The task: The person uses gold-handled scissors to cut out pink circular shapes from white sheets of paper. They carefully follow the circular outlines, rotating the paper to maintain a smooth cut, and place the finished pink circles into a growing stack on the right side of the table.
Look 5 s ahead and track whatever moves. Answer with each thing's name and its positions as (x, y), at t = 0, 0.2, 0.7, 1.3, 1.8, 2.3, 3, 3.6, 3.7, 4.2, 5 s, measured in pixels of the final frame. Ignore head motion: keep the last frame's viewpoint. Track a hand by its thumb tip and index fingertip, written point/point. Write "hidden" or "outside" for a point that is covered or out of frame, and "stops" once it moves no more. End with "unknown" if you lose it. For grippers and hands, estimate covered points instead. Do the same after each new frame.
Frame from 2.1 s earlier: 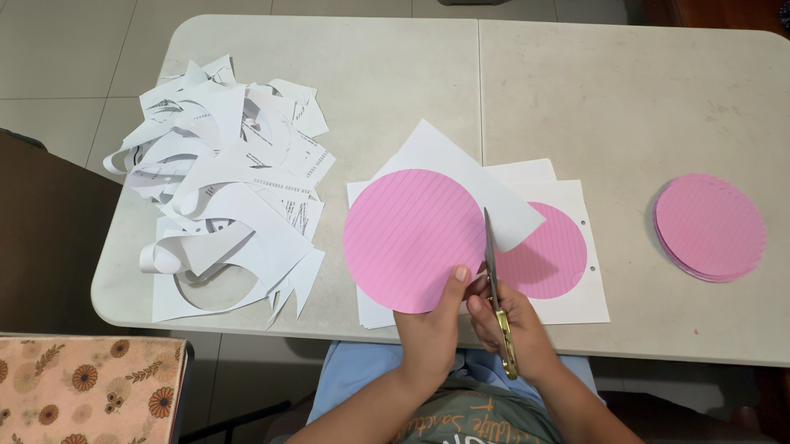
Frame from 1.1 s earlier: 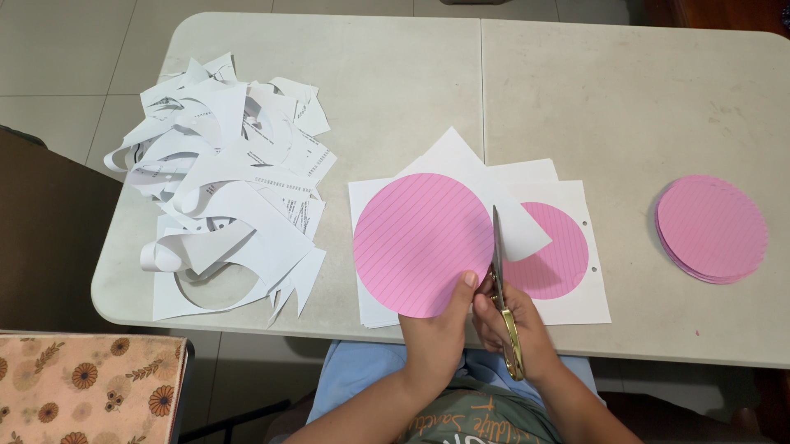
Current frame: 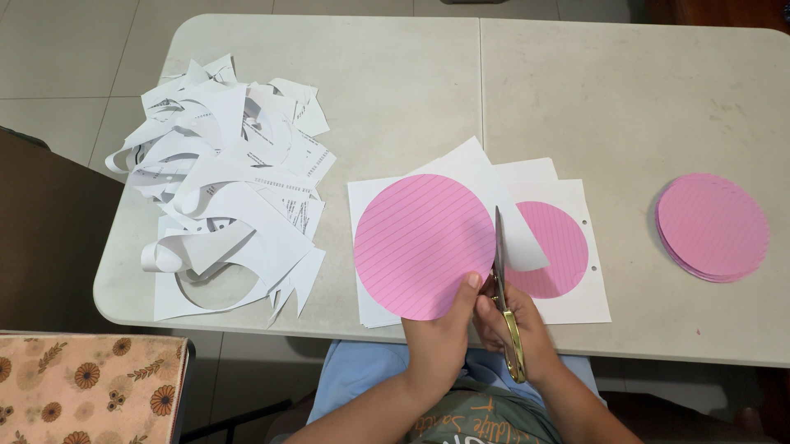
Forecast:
white paper offcut: (506, 203) (504, 203) (511, 207) (508, 209) (513, 216) (516, 216) (511, 216) (516, 219) (515, 219) (518, 225) (510, 230)

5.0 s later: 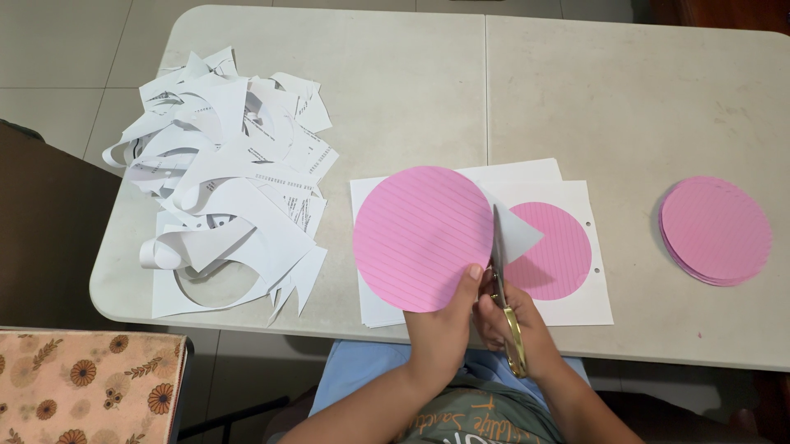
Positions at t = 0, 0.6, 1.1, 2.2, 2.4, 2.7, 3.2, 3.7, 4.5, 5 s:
pink lined paper circle: (423, 238) (433, 246) (438, 249) (440, 256) (437, 254) (431, 249) (435, 248) (432, 248) (428, 244) (419, 237)
white paper offcut: (516, 232) (519, 240) (518, 247) (513, 242) (508, 230) (502, 210) (501, 207) (501, 207) (500, 211) (496, 212)

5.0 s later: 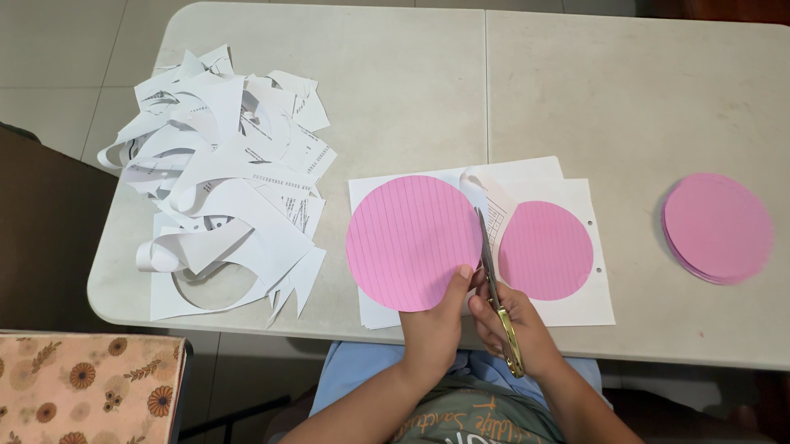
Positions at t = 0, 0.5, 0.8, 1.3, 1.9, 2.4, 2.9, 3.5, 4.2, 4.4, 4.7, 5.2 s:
gold-handled scissors: (494, 292) (488, 282) (510, 273) (514, 259) (472, 250) (449, 249) (429, 232) (445, 215) (438, 218) (430, 221) (454, 227) (517, 227)
pink lined paper circle: (413, 243) (413, 233) (441, 236) (449, 225) (439, 206) (745, 212) stops
white paper offcut: (494, 212) (490, 209) (423, 232) (318, 269) (318, 269) (318, 269) (318, 269) (412, 192) (366, 151) (377, 150) (252, 169) (252, 169)
left hand: (462, 271)/(458, 258) (456, 261)/(448, 243) (473, 271)/(469, 264) (416, 251)/(403, 224) (416, 233)/(378, 188) (400, 249)/(403, 194) (382, 255)/(360, 188) (405, 228)/(402, 186) (368, 173)/(330, 140) (374, 175)/(334, 148) (425, 188)/(409, 165) (499, 214)/(498, 182)
right hand: (473, 297)/(474, 308) (471, 287)/(472, 299) (492, 274)/(484, 289) (486, 263)/(497, 260) (453, 254)/(459, 246) (431, 256)/(436, 250) (415, 242)/(420, 230) (429, 224)/(436, 220) (419, 228)/(424, 217) (411, 228)/(418, 221) (441, 236)/(443, 230) (505, 232)/(500, 226)

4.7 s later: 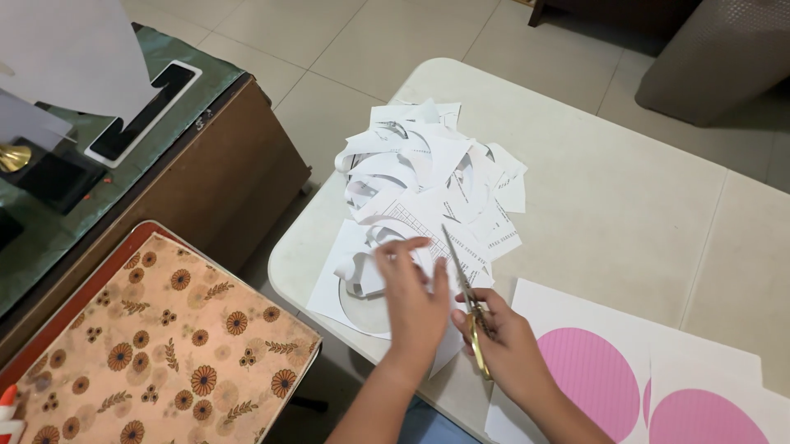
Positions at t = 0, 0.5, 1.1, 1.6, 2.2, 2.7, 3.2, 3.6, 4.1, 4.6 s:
gold-handled scissors: (469, 303) (534, 303) (564, 313) (565, 311) (568, 315) (574, 327) (542, 317) (536, 370) (532, 385) (520, 385)
hole-punched white sheet with one pink circle: (707, 427) (707, 427) (707, 427) (707, 427) outside outside (600, 402) outside hidden hidden
left hand: (439, 265)/(423, 241) (516, 292)/(514, 258) (527, 303)/(490, 253) (527, 300)/(485, 231) (534, 296)/(493, 237) (530, 259)/(518, 248) (458, 309)/(418, 290) (412, 289)/(406, 280) (430, 334)/(420, 323) (460, 377)/(448, 350)
right hand: (455, 314)/(457, 303) (522, 309)/(516, 298) (552, 316)/(547, 311) (555, 314)/(549, 310) (556, 318)/(551, 314) (558, 335)/(553, 321) (531, 323)/(520, 310) (535, 382)/(515, 376) (527, 402)/(512, 386) (510, 402)/(494, 380)

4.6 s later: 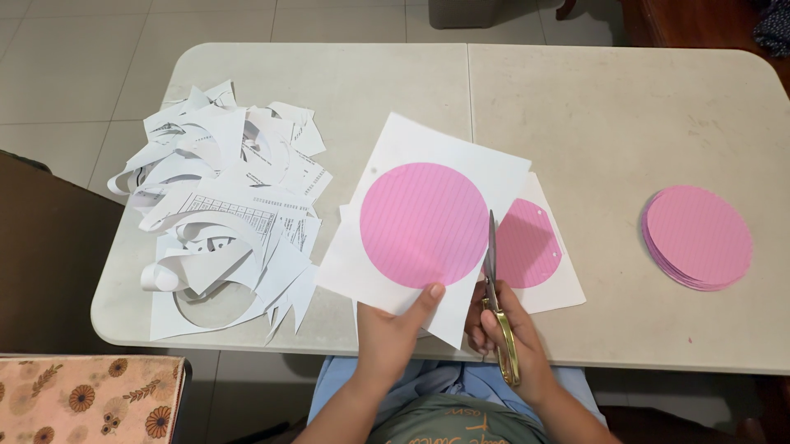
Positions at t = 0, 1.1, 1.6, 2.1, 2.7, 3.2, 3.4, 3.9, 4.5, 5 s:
gold-handled scissors: (494, 298) (493, 290) stops
left hand: (437, 286)/(427, 269) (442, 291)/(437, 281) (444, 291)/(439, 279) (448, 290)/(441, 280) (448, 290)/(439, 277) (432, 277)/(434, 285) (439, 287)/(439, 294) (435, 287)/(435, 293) (359, 287)/(395, 261) (471, 296)/(475, 271)
right hand: (485, 312)/(471, 299) (485, 300)/(473, 293) (485, 301)/(472, 292) (489, 297)/(474, 291) (491, 295)/(482, 300) (486, 295)/(474, 298) (491, 290)/(475, 287) (492, 289)/(478, 292) (489, 288)/(481, 295) (484, 296)/(479, 293)

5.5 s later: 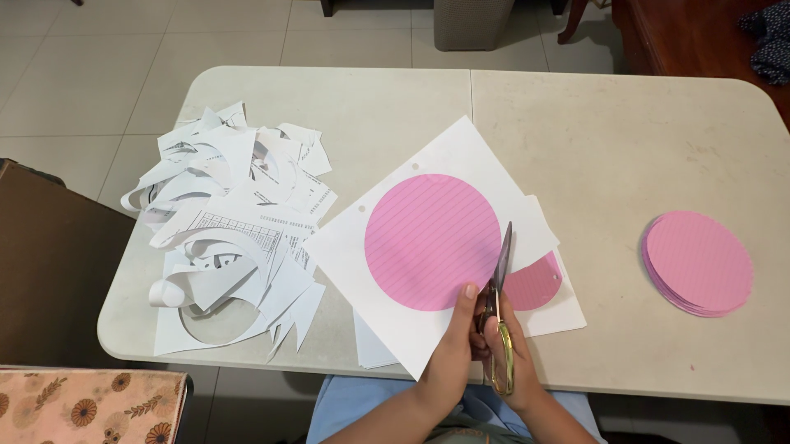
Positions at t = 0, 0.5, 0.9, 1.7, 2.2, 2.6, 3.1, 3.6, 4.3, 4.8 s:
left hand: (465, 290)/(485, 327) (467, 292)/(488, 327) (460, 289)/(478, 325) (470, 296)/(494, 320) (466, 296)/(475, 300) (471, 288)/(480, 298) (473, 291)/(479, 301) (466, 291)/(471, 292) (472, 281)/(478, 278) (474, 284)/(472, 278)
right hand: (492, 318)/(474, 293) (494, 319)/(476, 312) (488, 320)/(477, 319) (495, 316)/(484, 314) (487, 317)/(480, 315) (492, 315)/(479, 309) (490, 313)/(477, 305) (487, 313)/(484, 319) (493, 315)/(477, 283) (492, 314)/(480, 309)

